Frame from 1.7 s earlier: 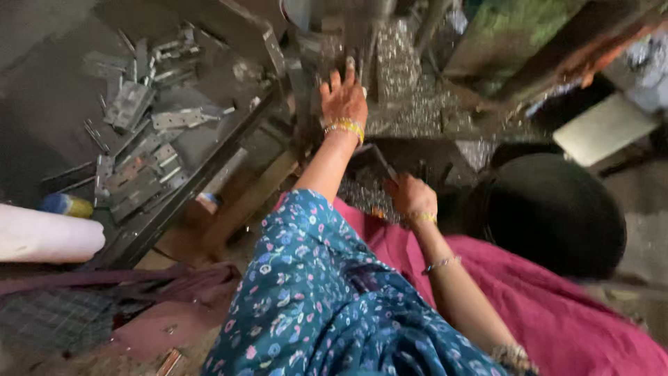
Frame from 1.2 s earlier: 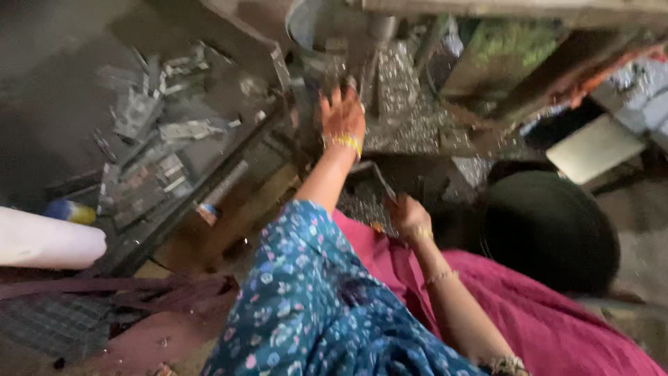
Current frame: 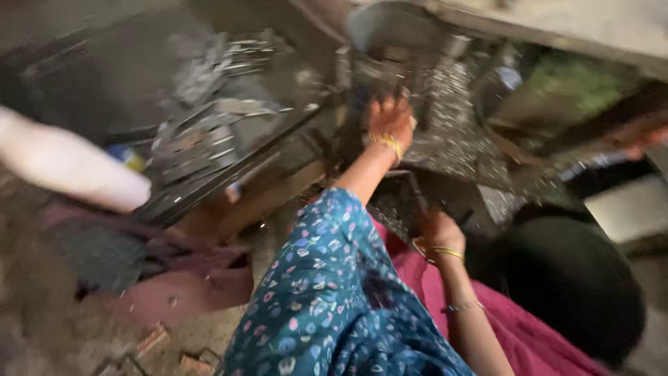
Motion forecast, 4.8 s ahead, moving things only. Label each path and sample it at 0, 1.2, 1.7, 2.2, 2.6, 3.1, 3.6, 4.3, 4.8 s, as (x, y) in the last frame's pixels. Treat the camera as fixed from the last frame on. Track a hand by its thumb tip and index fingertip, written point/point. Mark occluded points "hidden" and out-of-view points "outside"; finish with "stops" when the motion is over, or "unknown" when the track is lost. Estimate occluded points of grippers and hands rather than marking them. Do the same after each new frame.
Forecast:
steel hinge: (246, 108) (402, 92) (405, 94) (408, 88) (406, 80) (406, 77) (407, 74) hidden hidden
left hand: (412, 120)/(408, 110) (403, 114)/(408, 105) (408, 122)/(402, 117) (410, 115)/(406, 112) (408, 106)/(405, 100) (411, 99)/(410, 87) (411, 98)/(411, 87) (398, 138)/(397, 127) (408, 131)/(400, 111)
right hand: (416, 231)/(420, 213) (416, 211)/(429, 217) (412, 213)/(428, 221) (414, 213)/(428, 226) (417, 211)/(432, 220) (417, 211)/(431, 222) (415, 212)/(429, 221) (416, 205)/(427, 194) (424, 205)/(431, 197)

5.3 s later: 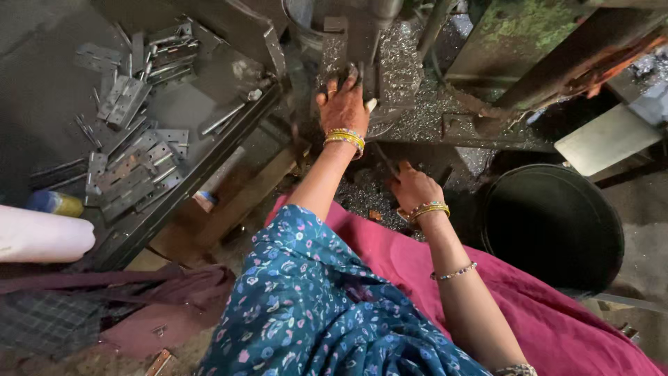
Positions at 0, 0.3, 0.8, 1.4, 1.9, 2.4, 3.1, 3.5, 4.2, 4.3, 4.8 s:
bent metal lever handle: (386, 161) (385, 164) (385, 166) (385, 174) (384, 174) (397, 164) (396, 166) (391, 167) (387, 173) (392, 165) (389, 161)
steel hinge with shiny pin: (222, 119) (222, 119) (222, 119) (222, 119) (222, 119) (236, 111) (298, 87) (349, 83) (349, 73) (350, 66) (352, 65)
left hand: (369, 106)/(358, 83) (359, 97)/(353, 86) (359, 92)/(355, 87) (359, 83)/(352, 69) (366, 74)/(357, 61) (228, 105)/(229, 99) (288, 87)/(289, 69) (369, 109)/(360, 100) (369, 99)/(359, 91) (368, 96)/(359, 88) (358, 90)/(357, 84)
right hand: (388, 181)/(402, 171) (387, 190)/(400, 187) (388, 185)/(404, 193) (385, 191)/(399, 196) (385, 195)/(399, 198) (396, 179)/(414, 180) (395, 181)/(411, 179) (391, 183)/(408, 184) (390, 195)/(403, 197) (394, 198)/(409, 196) (389, 183)/(406, 190)

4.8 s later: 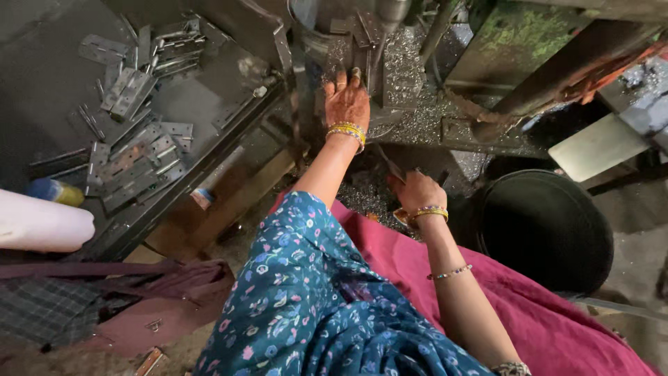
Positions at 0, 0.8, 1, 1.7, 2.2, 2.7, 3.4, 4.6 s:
bent metal lever handle: (388, 163) (387, 169) (385, 175) (385, 178) (385, 161) (386, 161) (386, 164) (385, 178)
steel hinge with shiny pin: (356, 67) (354, 62) (354, 55) (354, 46) hidden hidden hidden hidden
left hand: (361, 91)/(360, 86) (361, 86)/(359, 80) (364, 79)/(358, 65) (363, 71)/(362, 62) (362, 106)/(372, 91) (371, 108)/(362, 90) (362, 93)/(359, 88) (366, 71)/(362, 62)
right hand: (388, 184)/(405, 192) (389, 198)/(404, 199) (389, 206)/(394, 196) (383, 197)/(396, 205) (388, 179)/(401, 172) (394, 176)/(407, 172) (387, 190)/(404, 195) (388, 202)/(399, 206)

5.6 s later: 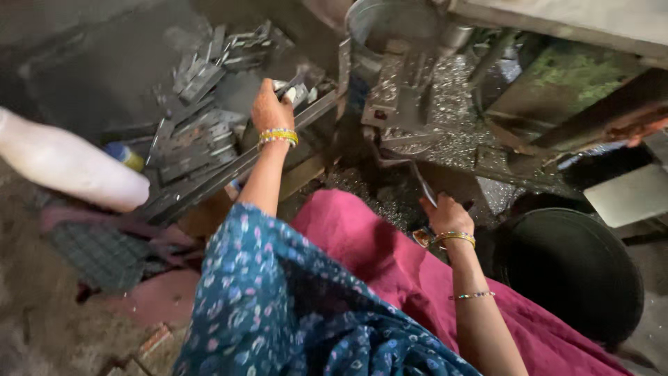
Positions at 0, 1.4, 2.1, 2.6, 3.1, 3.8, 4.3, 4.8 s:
bent metal lever handle: (424, 185) (414, 194) (419, 183) (418, 179) (417, 179) (414, 189) stops
dark steel hinge: (291, 86) (401, 86) (405, 73) hidden hidden hidden hidden hidden
left hand: (291, 96)/(283, 87) (411, 109)/(404, 94) (410, 93)/(409, 82) (414, 119)/(402, 100) (421, 109)/(418, 108) (410, 108)/(400, 87) (405, 115)/(399, 106) (411, 106)/(404, 101)
right hand: (423, 199)/(439, 206) (410, 211)/(421, 219) (416, 205)/(431, 218) (427, 199)/(437, 196) (423, 200)/(435, 192) (413, 207)/(425, 213) (411, 209)/(422, 212) (412, 210)/(425, 218)

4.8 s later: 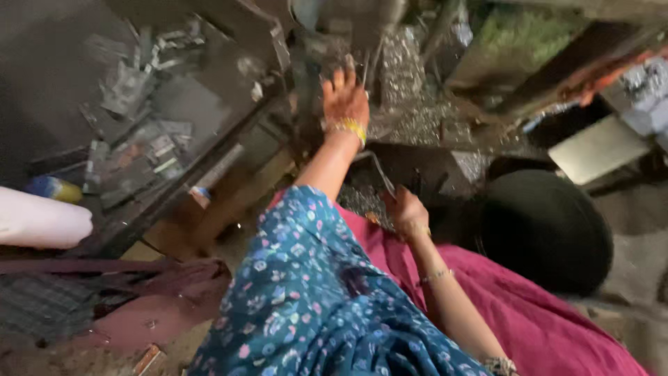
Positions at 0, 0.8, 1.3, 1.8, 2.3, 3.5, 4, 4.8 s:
bent metal lever handle: (383, 175) (384, 176) (385, 174) (385, 178) (399, 163) (397, 162) (392, 166) (385, 175)
long steel hinge: (95, 167) (95, 167) (95, 167) (95, 167) (95, 167) (112, 155) (340, 81) (350, 74)
left hand: (366, 86)/(358, 81) (359, 85)/(354, 74) (355, 63)/(351, 48) (362, 72)/(355, 66) (241, 113)/(240, 104) (139, 166)/(142, 165) (338, 89)/(339, 68) (364, 98)/(360, 88)
right hand: (383, 193)/(398, 198) (384, 194)/(397, 196) (386, 189)/(401, 196) (384, 192)/(397, 195) (397, 179)/(416, 180) (395, 179)/(416, 181) (392, 183)/(409, 188) (384, 191)/(399, 199)

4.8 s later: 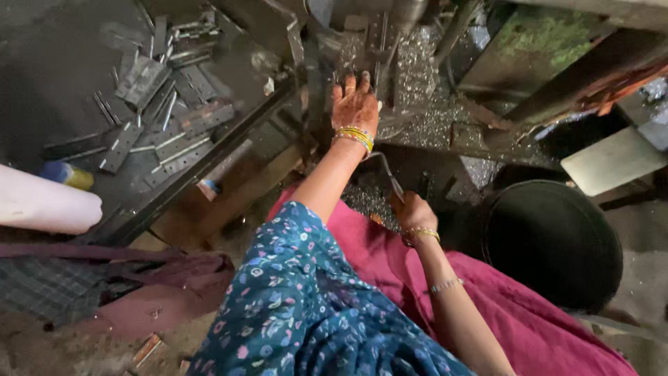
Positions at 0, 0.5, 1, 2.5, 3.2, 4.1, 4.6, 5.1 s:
bent metal lever handle: (392, 178) (394, 174) (394, 169) (394, 159) (390, 179) stops
long steel hinge: (363, 75) (366, 63) (366, 54) hidden hidden hidden hidden hidden
left hand: (376, 100)/(372, 89) (376, 85)/(372, 79) (374, 78)/(372, 68) (385, 109)/(367, 100) (375, 97)/(367, 80) (375, 82)/(372, 75) (372, 86)/(370, 73) (357, 51)/(360, 26)
right hand: (391, 194)/(406, 203) (394, 191)/(407, 200) (396, 193)/(412, 201) (402, 177)/(412, 177) (389, 198)/(400, 197) (393, 193)/(407, 200) (391, 195)/(405, 200) (393, 199)/(406, 203)

